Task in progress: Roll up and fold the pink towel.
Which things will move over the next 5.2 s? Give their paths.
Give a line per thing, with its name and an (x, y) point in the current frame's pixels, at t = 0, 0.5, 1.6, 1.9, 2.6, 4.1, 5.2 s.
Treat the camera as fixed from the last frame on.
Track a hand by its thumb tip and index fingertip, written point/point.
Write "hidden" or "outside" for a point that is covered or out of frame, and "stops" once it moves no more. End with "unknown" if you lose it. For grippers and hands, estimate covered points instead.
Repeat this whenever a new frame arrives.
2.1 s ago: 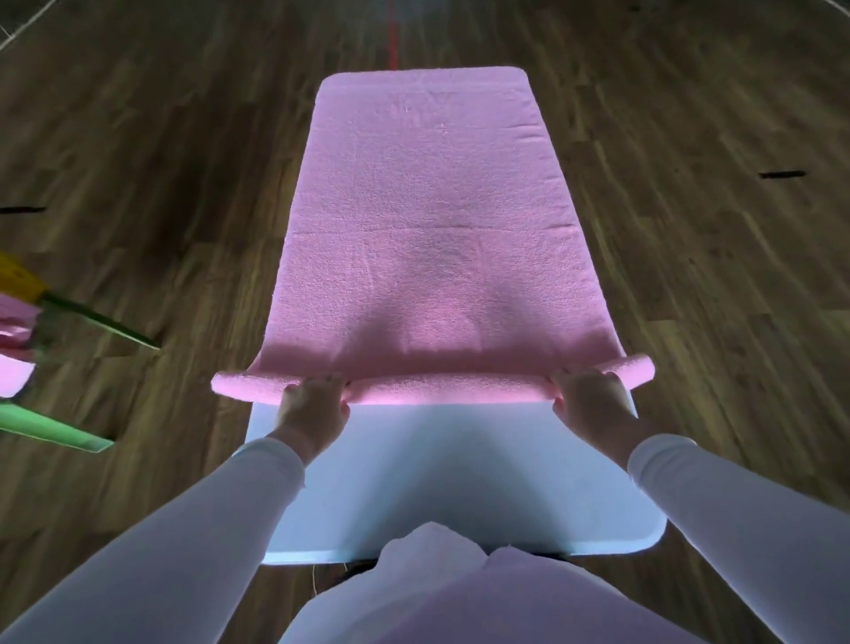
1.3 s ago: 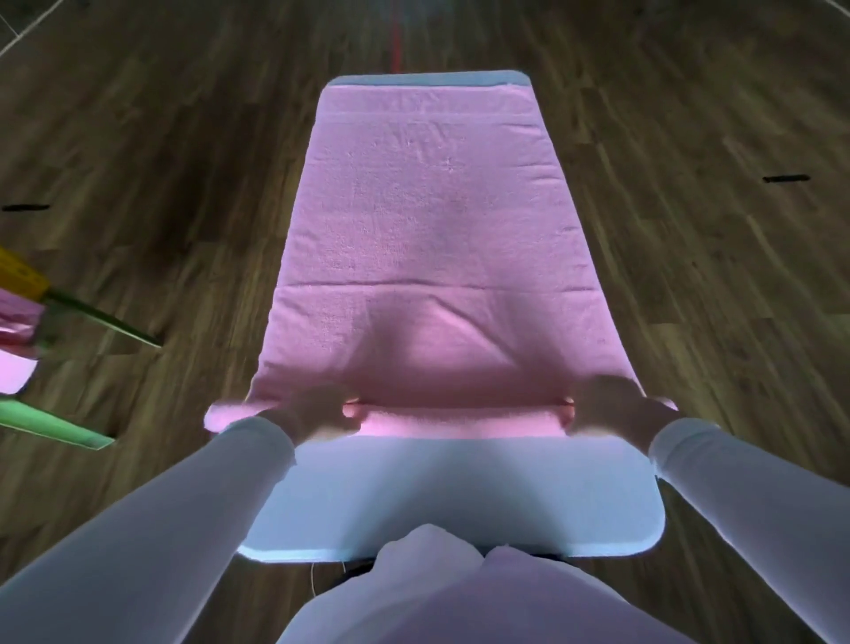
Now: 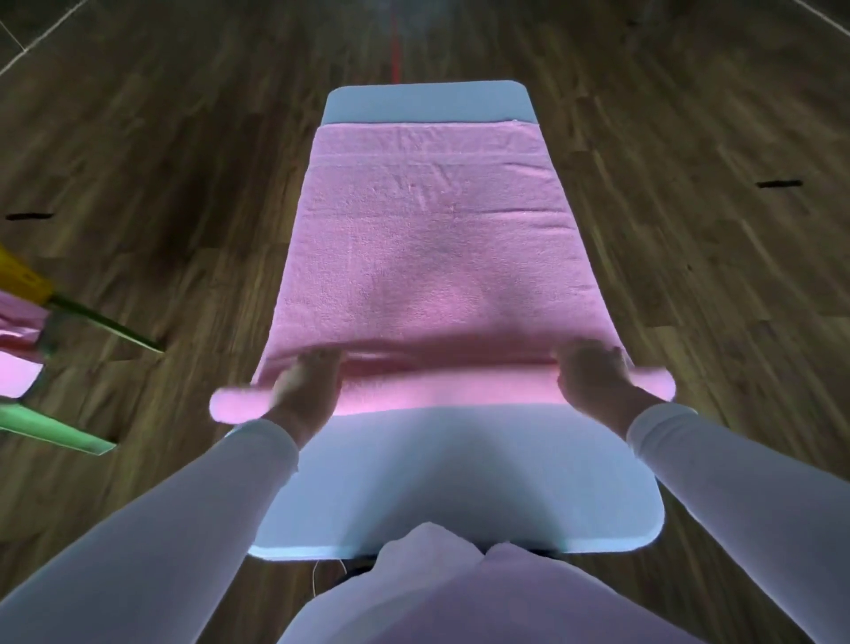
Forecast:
pink towel: (436, 281) (436, 287) (437, 300) (437, 310) (434, 320) (444, 353) (439, 362)
left hand: (342, 371)/(343, 355) (365, 395)/(349, 390) (363, 390)/(358, 371) (363, 371)/(354, 354) (377, 403)/(364, 368) (366, 365)/(361, 342) (361, 347)/(354, 335)
right hand: (559, 367)/(556, 355) (543, 389)/(543, 383) (552, 403)/(542, 374) (542, 372)/(549, 350) (531, 406)/(539, 368) (538, 361)/(546, 348) (539, 350)/(544, 327)

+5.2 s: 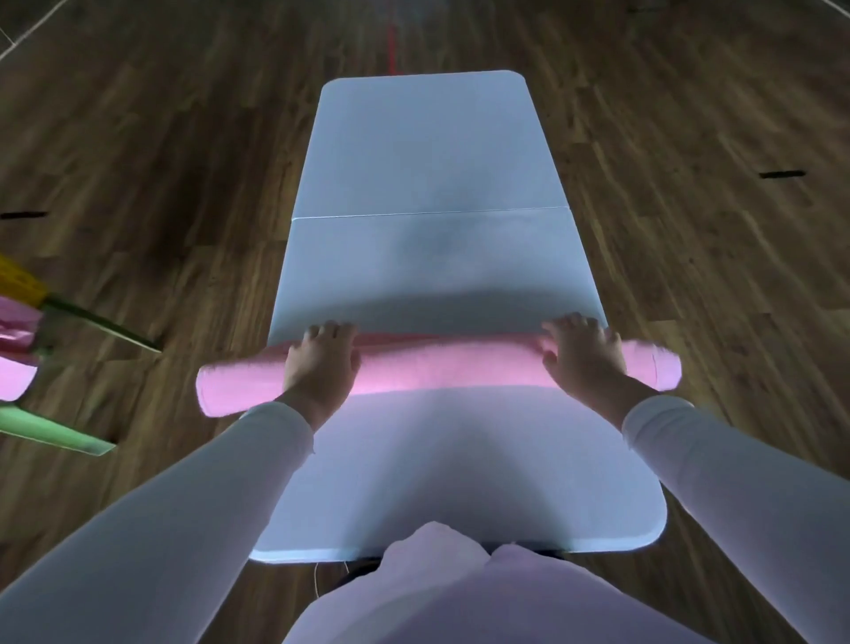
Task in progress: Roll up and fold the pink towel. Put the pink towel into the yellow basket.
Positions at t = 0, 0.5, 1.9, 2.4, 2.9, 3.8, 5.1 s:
pink towel: (438, 364) (433, 325) (452, 469) (463, 497) (456, 488) (423, 442) (280, 505)
left hand: (358, 349)/(351, 337) (345, 327)/(335, 306) (343, 429)/(334, 386) (360, 460)/(355, 400) (342, 484)/(329, 417) (391, 488)/(366, 407) (218, 585)/(217, 519)
right hand: (540, 351)/(545, 327) (526, 325)/(531, 295) (516, 412)/(528, 368) (477, 413)/(488, 349) (421, 417)/(396, 364) (471, 459)/(445, 383) (358, 466)/(326, 429)

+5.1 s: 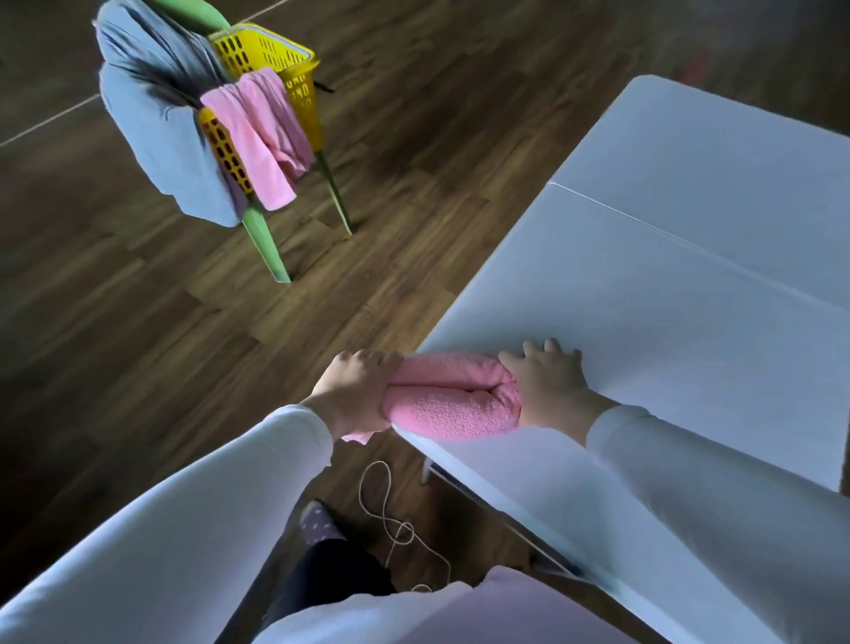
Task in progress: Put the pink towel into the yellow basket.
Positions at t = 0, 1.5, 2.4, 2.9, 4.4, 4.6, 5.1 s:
pink towel: (445, 396) (32, 102) (222, 18) (270, 82) (288, 125) stops
left hand: (378, 418)/(397, 373) outside (191, 17)/outside (251, 67)/(270, 62) (275, 126)/(287, 109) (272, 126)/(286, 103) (278, 125)/(290, 113)
right hand: (519, 411)/(509, 364) (94, 111)/(77, 73) (245, 41)/(261, 18) (288, 92)/(300, 82) (274, 134)/(303, 131) (279, 140)/(303, 130) (286, 134)/(306, 129)

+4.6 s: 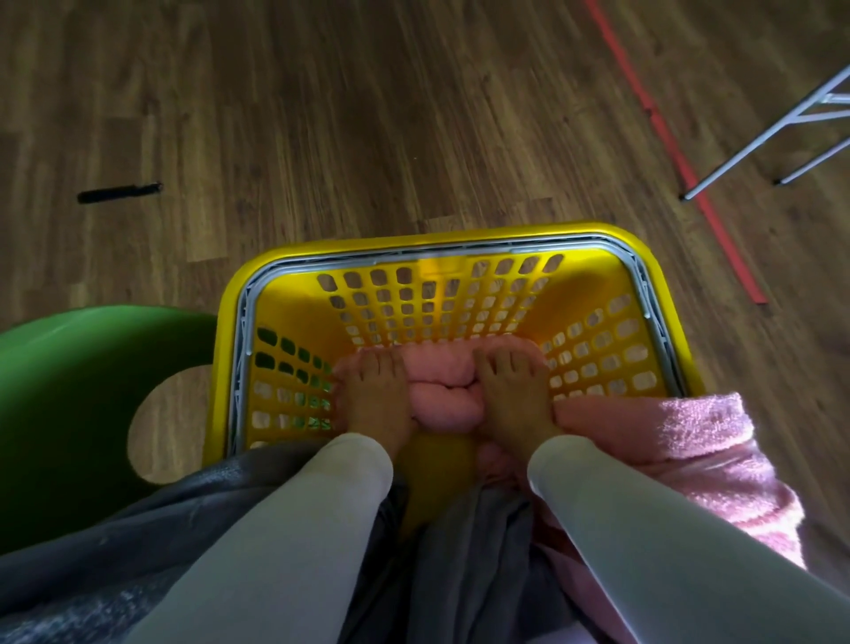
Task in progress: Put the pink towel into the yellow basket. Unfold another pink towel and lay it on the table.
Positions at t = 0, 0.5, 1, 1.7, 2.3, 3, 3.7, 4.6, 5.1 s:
pink towel: (684, 465) (684, 465) (684, 465) (684, 465) (684, 465) (661, 519) (654, 496) (693, 533) outside
left hand: (415, 409)/(391, 341) (413, 392)/(397, 346) (403, 395)/(394, 341) (406, 421)/(384, 347) (442, 464)/(402, 373) outside outside/(736, 610) outside unknown
right hand: (484, 429)/(491, 366) (470, 401)/(487, 355) (483, 368)/(480, 341) (489, 382)/(482, 347) (547, 447)/(525, 397) outside/(801, 515) (785, 516)/(714, 430) (842, 488)/(844, 494) unknown

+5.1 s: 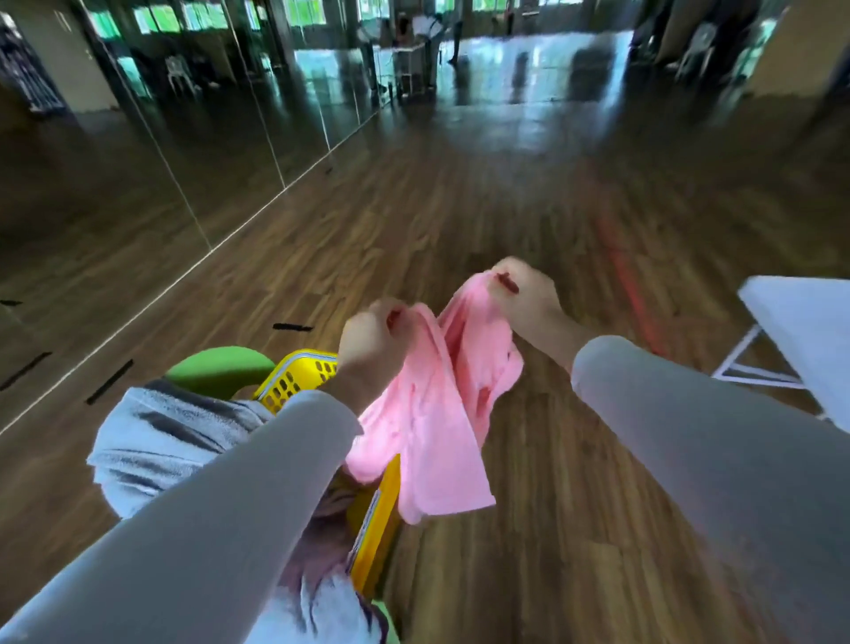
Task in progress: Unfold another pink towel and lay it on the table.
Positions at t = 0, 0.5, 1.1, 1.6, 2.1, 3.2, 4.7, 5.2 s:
pink towel: (438, 398) (585, 319) (612, 215) (594, 161) (623, 164) (656, 126) (664, 110) (679, 87)
left hand: (408, 311)/(407, 323) (585, 129)/(589, 132) (580, 75)/(580, 80) (588, 61)/(594, 59) (654, 73)/(644, 82) (684, 43)/(683, 48) (686, 20)/(663, 33) outside/(674, 1)
right hand: (494, 280)/(490, 281) (628, 208)/(632, 226) (695, 143)/(705, 147) (671, 23)/(670, 44) outside/(683, 17) (694, 33)/(690, 35) (713, 3)/(707, 9) outside

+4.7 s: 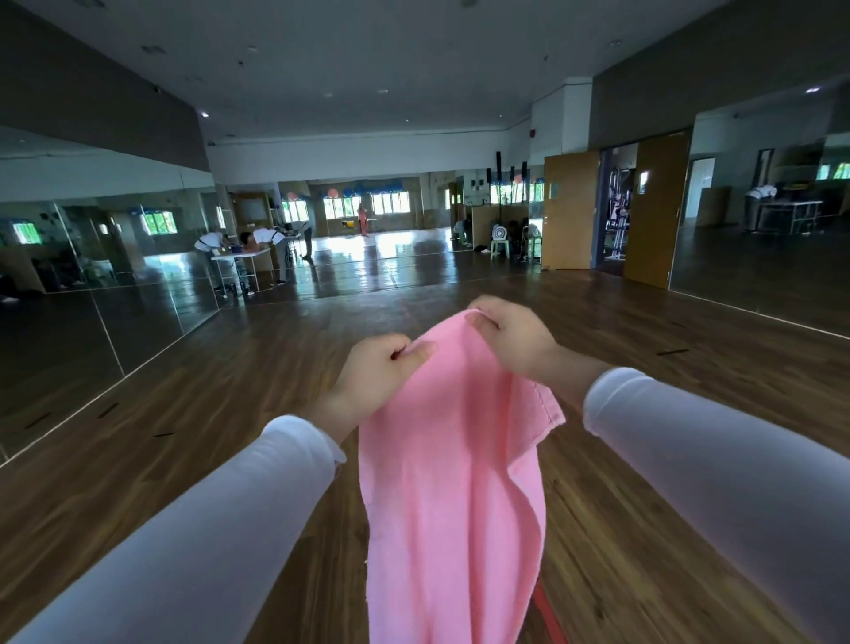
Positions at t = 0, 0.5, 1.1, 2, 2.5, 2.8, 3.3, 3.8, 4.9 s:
pink towel: (454, 491) (475, 422) (586, 357) outside outside hidden hidden hidden hidden
left hand: (432, 345)/(395, 370) (427, 294)/(397, 313) (554, 210)/(526, 223) outside outside unknown
right hand: (473, 309)/(467, 313) (625, 237)/(619, 247) (757, 192)/(737, 199) outside outside unknown

